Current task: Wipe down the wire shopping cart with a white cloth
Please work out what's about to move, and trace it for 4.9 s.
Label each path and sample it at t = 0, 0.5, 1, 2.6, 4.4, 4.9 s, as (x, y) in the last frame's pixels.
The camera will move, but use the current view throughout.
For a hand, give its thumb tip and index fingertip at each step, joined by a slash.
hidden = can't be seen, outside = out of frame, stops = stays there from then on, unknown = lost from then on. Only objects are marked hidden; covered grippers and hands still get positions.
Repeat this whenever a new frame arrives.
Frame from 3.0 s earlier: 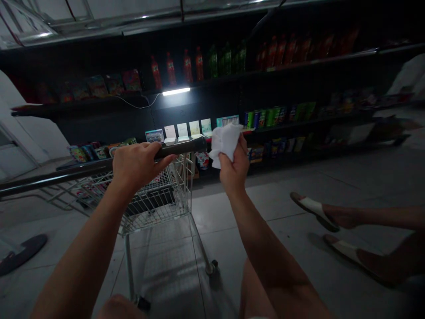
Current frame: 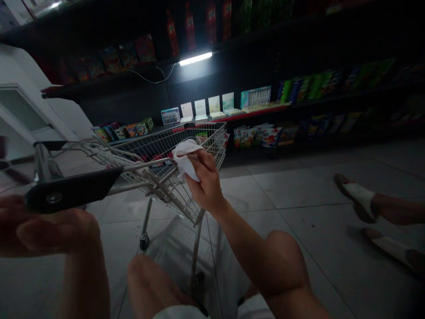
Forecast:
wire shopping cart: (163, 173) (169, 167) (169, 170) (174, 169) hidden hidden
white cloth: (187, 158) (183, 195) (190, 205) (203, 193) (191, 174) (199, 201)
right hand: (185, 174)/(172, 159) (182, 212)/(170, 202) (188, 221)/(180, 208) (199, 206)/(196, 192) (191, 187)/(183, 177) (198, 214)/(193, 202)

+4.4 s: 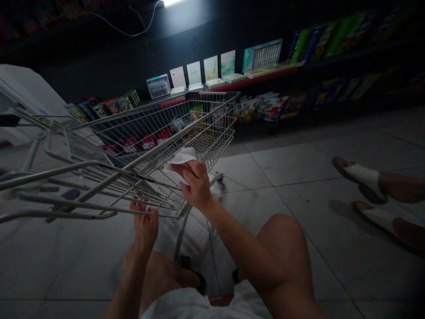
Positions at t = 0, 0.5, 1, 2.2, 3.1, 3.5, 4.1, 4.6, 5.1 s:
wire shopping cart: hidden hidden (157, 155) (176, 160) (170, 165) (168, 166) (171, 167) (174, 175) (158, 163)
white cloth: (181, 162) (194, 187) (194, 183) (193, 188) (203, 191) (201, 146) (209, 184) (228, 199) (231, 167)
right hand: (182, 179)/(170, 166) (193, 201)/(187, 189) (191, 197)/(188, 182) (191, 200)/(187, 188) (199, 202)/(195, 189) (195, 160)/(193, 139) (207, 199)/(205, 185) (224, 200)/(225, 198) (222, 165)/(224, 162)

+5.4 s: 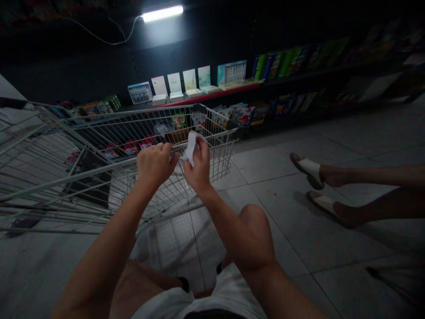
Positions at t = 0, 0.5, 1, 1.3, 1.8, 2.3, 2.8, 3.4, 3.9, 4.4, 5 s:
wire shopping cart: (133, 161) (126, 162) (123, 168) (122, 165) (121, 161) (124, 155) (124, 156) (122, 155) (113, 158) (123, 163) (120, 165)
white cloth: (191, 147) (201, 194) (216, 171) (217, 151) (210, 159) (213, 156) (210, 187) (205, 190) (205, 185) (213, 177) (205, 191)
left hand: (176, 153)/(169, 151) (171, 157)/(164, 154) (169, 160)/(162, 156) (167, 161)/(159, 159) (165, 161)/(157, 159) (163, 163)/(154, 161) (162, 165)/(152, 160) (149, 169)/(138, 165) (163, 157)/(154, 154) (206, 159)/(195, 155) (193, 165)/(180, 163)
right hand: (188, 158)/(190, 136) (202, 200)/(202, 191) (210, 173)/(212, 173) (212, 160)/(214, 144) (208, 172)/(203, 157) (215, 168)/(205, 161) (212, 190)/(208, 185) (208, 194)/(203, 190) (206, 191)/(204, 184) (213, 180)/(213, 172) (206, 191)/(205, 187)

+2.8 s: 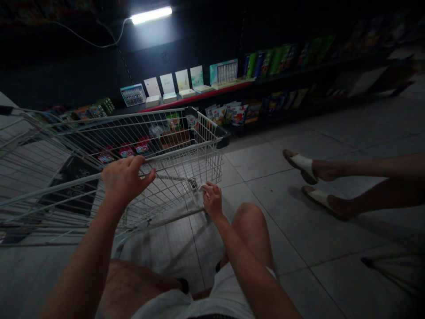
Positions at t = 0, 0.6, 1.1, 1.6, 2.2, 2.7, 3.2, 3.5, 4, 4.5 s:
wire shopping cart: (113, 159) (111, 159) (100, 162) (112, 167) (109, 169) (105, 170) (102, 174) (99, 174) (96, 173) (92, 176)
white cloth: (205, 187) (199, 189) (199, 185) (207, 177) (199, 191) (178, 206) (195, 190) (183, 166) (187, 157) (204, 156)
left hand: (152, 167)/(142, 163) (139, 171)/(128, 168) (152, 160)/(144, 156) (196, 159)/(186, 156) (184, 165)/(171, 164) (182, 168)/(169, 166) (180, 170)/(167, 169) (172, 171)/(167, 167) (173, 171)/(167, 167) (177, 177)/(163, 175)
right hand: (207, 189)/(202, 185) (202, 193)/(197, 190) (200, 191)/(198, 184) (206, 179)/(206, 172) (201, 191)/(199, 187) (186, 208)/(182, 204) (196, 190)/(193, 187) (183, 177)/(177, 174) (185, 164)/(181, 162) (200, 160)/(196, 157)

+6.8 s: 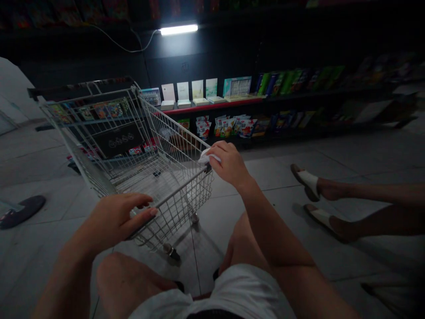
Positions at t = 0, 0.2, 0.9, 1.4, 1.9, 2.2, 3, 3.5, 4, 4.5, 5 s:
wire shopping cart: (143, 168) (148, 162) (161, 153) (162, 152) (160, 154) (160, 157) (157, 156) (159, 153) (163, 150) (168, 150) (170, 150)
white cloth: (207, 157) (208, 156) (195, 183) (186, 192) (178, 197) (175, 205) (150, 210) (175, 191) (193, 181) (192, 205) (208, 181)
left hand: (153, 211)/(151, 207) (176, 192)/(164, 196) (172, 174)/(163, 181) (175, 172)/(167, 180) (162, 177)/(152, 189) (164, 177)/(154, 189) (167, 176)/(156, 187) (167, 175)/(156, 187) (181, 169)/(170, 174) (193, 165)/(183, 171) (193, 165)/(182, 171)
right hand: (210, 158)/(205, 158) (211, 158)/(207, 154) (196, 188)/(193, 182) (186, 196)/(181, 190) (178, 205)/(173, 200) (175, 210)/(169, 204) (155, 217)/(148, 216) (174, 200)/(170, 195) (191, 191)/(187, 184) (194, 208)/(190, 203) (207, 185)/(205, 179)

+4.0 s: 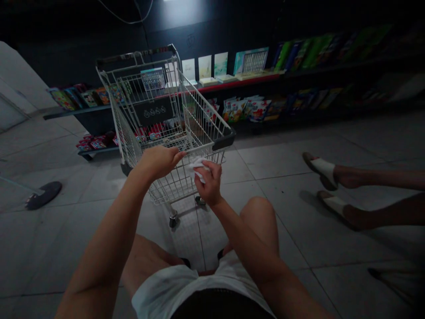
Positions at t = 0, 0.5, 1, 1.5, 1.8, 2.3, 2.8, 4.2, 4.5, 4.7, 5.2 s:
wire shopping cart: (166, 133) (172, 133) (174, 133) (176, 131) (174, 132) (173, 133) (175, 133) (172, 134) (170, 133) stops
white cloth: (199, 167) (197, 190) (214, 167) (224, 164) (200, 176) (186, 190) (218, 180) hidden hidden (216, 152) (223, 158)
left hand: (185, 154)/(174, 159) (199, 149)/(188, 155) (199, 149)/(187, 156) (199, 148)/(186, 156) (199, 148)/(187, 155) (198, 149)/(186, 155) (199, 148)/(188, 154) (195, 149)/(186, 155) (194, 151)/(184, 156) (195, 151)/(184, 156) (192, 152)/(180, 158)
right hand: (196, 176)/(192, 170) (200, 194)/(195, 189) (213, 170)/(211, 164) (226, 163)/(224, 159) (199, 176)/(198, 171) (190, 191)/(185, 192) (216, 180)/(216, 176) unknown

